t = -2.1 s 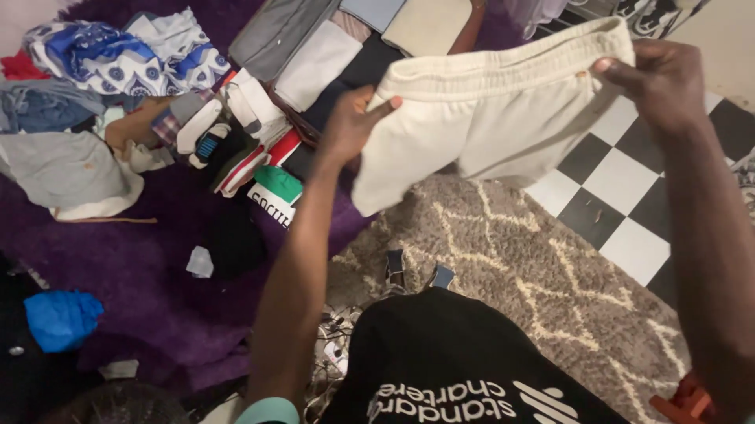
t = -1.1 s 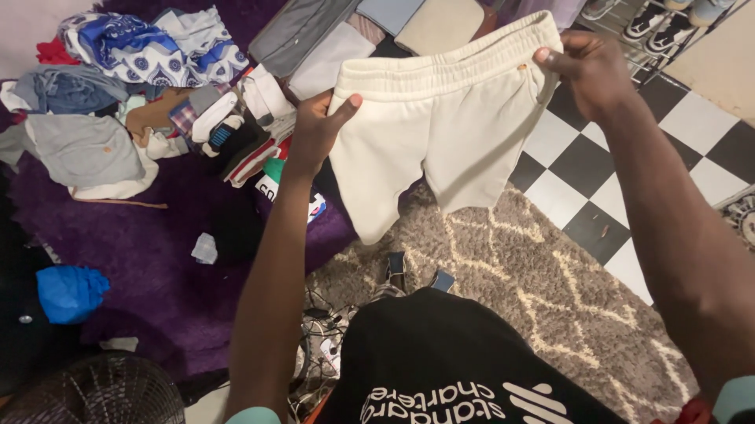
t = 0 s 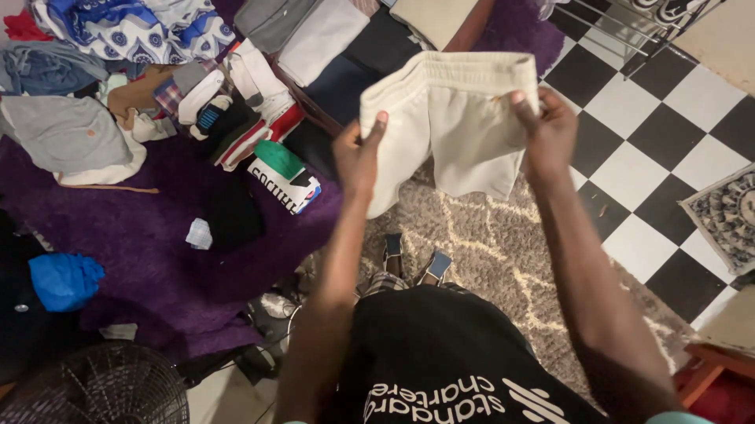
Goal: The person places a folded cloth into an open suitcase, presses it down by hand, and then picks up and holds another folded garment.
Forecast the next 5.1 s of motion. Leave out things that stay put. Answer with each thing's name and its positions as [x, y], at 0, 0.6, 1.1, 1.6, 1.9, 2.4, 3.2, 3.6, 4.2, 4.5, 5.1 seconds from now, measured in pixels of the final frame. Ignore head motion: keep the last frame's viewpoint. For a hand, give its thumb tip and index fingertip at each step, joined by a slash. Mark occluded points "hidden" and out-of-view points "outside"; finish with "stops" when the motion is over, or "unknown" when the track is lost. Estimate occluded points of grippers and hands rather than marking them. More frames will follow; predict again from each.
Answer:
cream sweatpants: [454, 124] [434, 120] [439, 151] [430, 134] [419, 141] [429, 125] [488, 56] [382, 50] [371, 29] [384, 36] [391, 37]
left hand: [386, 116]/[388, 121] [421, 145]/[427, 131] [417, 148]/[372, 117] [437, 148]/[409, 101] [410, 168]/[393, 124] [397, 199]/[387, 179] [310, 177]/[305, 171] [259, 153]/[261, 154] [265, 157]/[260, 153] [301, 104]/[290, 87] [351, 41]/[343, 52]
right hand: [515, 98]/[511, 98] [430, 146]/[456, 117] [465, 121]/[465, 109] [449, 142]/[450, 77] [443, 126]/[442, 103] [434, 90]/[434, 55] unknown

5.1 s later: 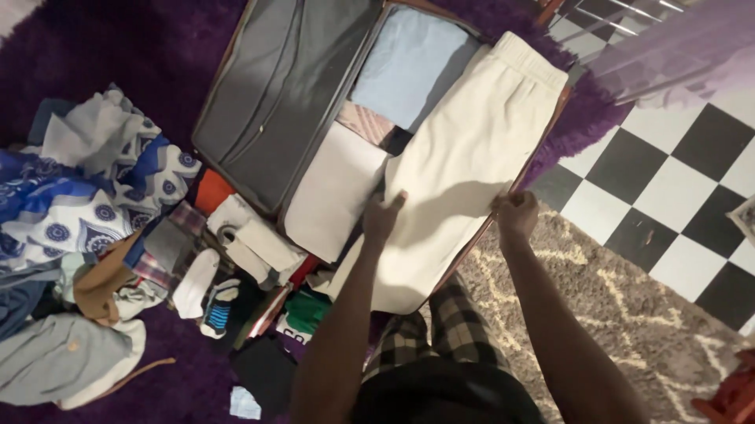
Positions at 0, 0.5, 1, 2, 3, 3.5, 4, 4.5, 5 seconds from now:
cream sweatpants: [454, 177] [443, 186] [446, 184] [453, 181] [454, 178] [456, 183] [442, 186] [425, 214] [419, 246]
left hand: [405, 196]/[389, 197] [382, 218]/[368, 215] [382, 235]/[364, 231] [406, 173]/[394, 158] [405, 177]/[398, 171] [393, 221]/[387, 208] [370, 283]/[364, 268] [353, 315]/[349, 302] [350, 350]/[350, 338]
right hand: [498, 200]/[503, 195] [475, 217]/[474, 216] [515, 156]/[511, 159] [526, 156]/[524, 157] [549, 103]/[555, 109] [501, 191]/[508, 192] [435, 269]/[438, 267] [399, 317]/[402, 315] [395, 357]/[393, 348]

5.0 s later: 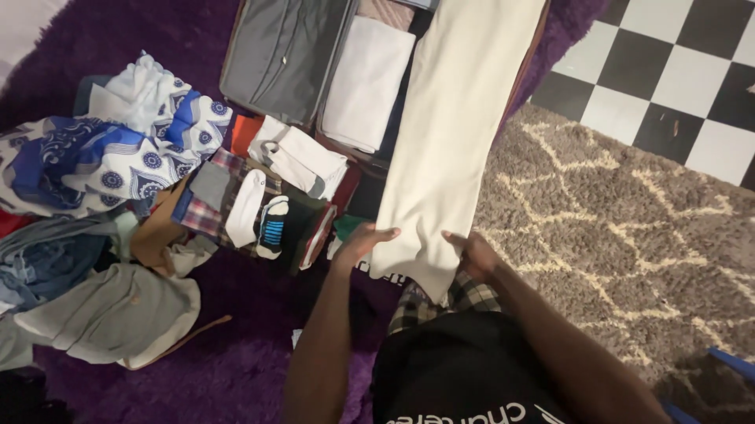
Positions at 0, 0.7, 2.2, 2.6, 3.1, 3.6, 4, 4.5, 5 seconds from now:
cream sweatpants: [454, 112] [462, 112] [459, 116] [451, 118] [452, 110] [479, 83] [496, 57] [471, 52] [547, 25]
left hand: [399, 235]/[397, 234] [397, 224]/[406, 232] [392, 245]/[394, 243] [372, 248]/[373, 241] [367, 253]/[371, 250] [455, 215]/[443, 189] [418, 215]/[428, 193] [393, 226]/[410, 201] [374, 261]/[384, 230]
right hand: [447, 232]/[443, 234] [468, 219]/[443, 221] [443, 258]/[442, 253] [437, 266]/[441, 252] [442, 261]/[431, 260] [416, 258]/[413, 254] [484, 157]/[468, 156] outside/[504, 1] outside

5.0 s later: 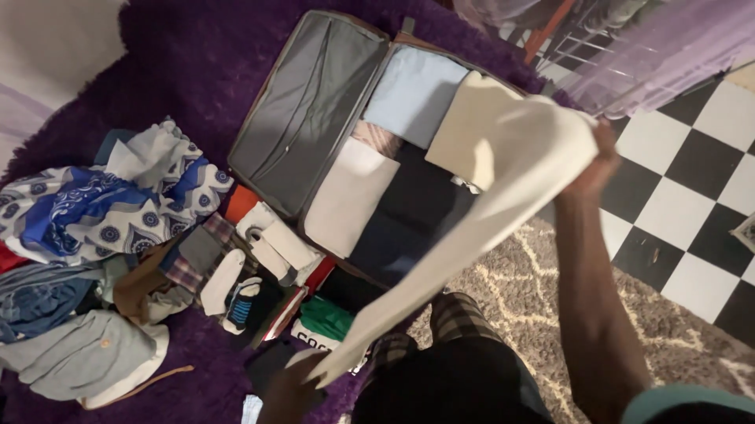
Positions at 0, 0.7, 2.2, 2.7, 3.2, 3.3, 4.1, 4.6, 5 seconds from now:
cream sweatpants: [495, 206] [444, 195] [395, 260] [402, 259] [392, 271] [392, 270] [397, 272] [391, 270] [391, 267]
left hand: [311, 383]/[328, 351] [334, 314]/[320, 311] [288, 357]/[295, 348] [294, 350]/[302, 346] [270, 354]/[279, 343] [273, 358]/[275, 341] [284, 364]/[295, 355] [269, 361]/[279, 349] [293, 359]/[306, 347]
right hand: [597, 122]/[576, 108] [439, 235]/[443, 236] [361, 374]/[365, 378] [373, 380]/[366, 394] [350, 402]/outside [354, 396]/[350, 417] [352, 373]/[346, 365] [334, 397]/[333, 386] [336, 398]/[338, 386]

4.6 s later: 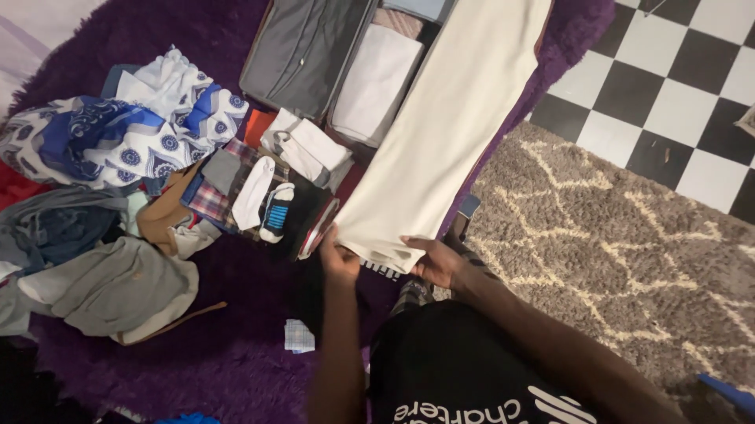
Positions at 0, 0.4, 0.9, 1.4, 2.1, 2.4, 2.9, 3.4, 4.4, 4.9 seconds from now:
cream sweatpants: [448, 112] [447, 112] [437, 112] [449, 96] [478, 46] [489, 38] [482, 37] [480, 12] [472, 42] [468, 47]
left hand: [335, 223]/[341, 217] [356, 224]/[364, 220] [336, 222]/[334, 210] [331, 211]/[328, 208] [443, 36]/[442, 34] outside outside outside [516, 70]/[509, 56] [504, 82]/[497, 77]
right hand: [406, 239]/[399, 241] [409, 239]/[404, 240] [408, 245]/[404, 256] [510, 164]/[501, 170] [525, 24]/[524, 27] outside/[531, 15] outside [505, 40]/[512, 54] [520, 77]/[524, 84] [514, 74]/[511, 67]

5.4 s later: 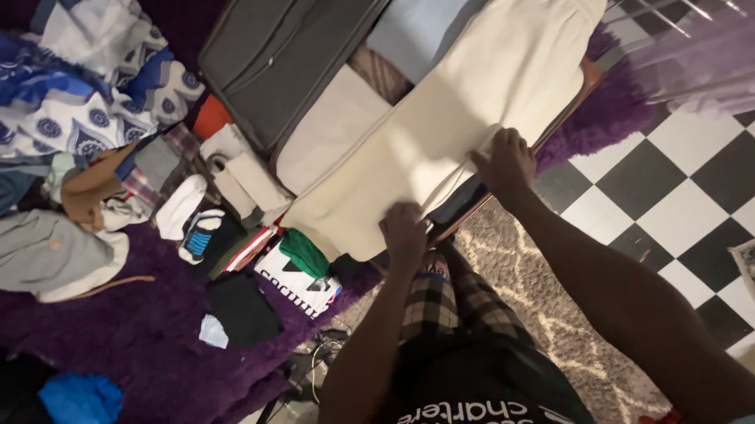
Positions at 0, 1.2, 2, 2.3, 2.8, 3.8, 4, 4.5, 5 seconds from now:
cream sweatpants: [442, 130] [384, 185] [376, 191] [376, 186] [368, 206] [375, 214] [381, 196] [392, 185] [401, 178]
left hand: [428, 223]/[420, 213] [307, 255]/[324, 243] [242, 269]/[272, 257] [264, 268]/[276, 259] [244, 305]/[252, 289] [267, 284]/[263, 254] [312, 235]/[297, 202] [298, 209]/[291, 200] [318, 203]/[304, 195]
right hand: [468, 158]/[491, 146] [335, 278]/[339, 271] [327, 267]/[324, 268] [334, 270]/[334, 271] [277, 238]/[294, 209] [344, 229]/[316, 222] [373, 235]/[340, 222] [345, 258]/[346, 258] [361, 252]/[357, 257]

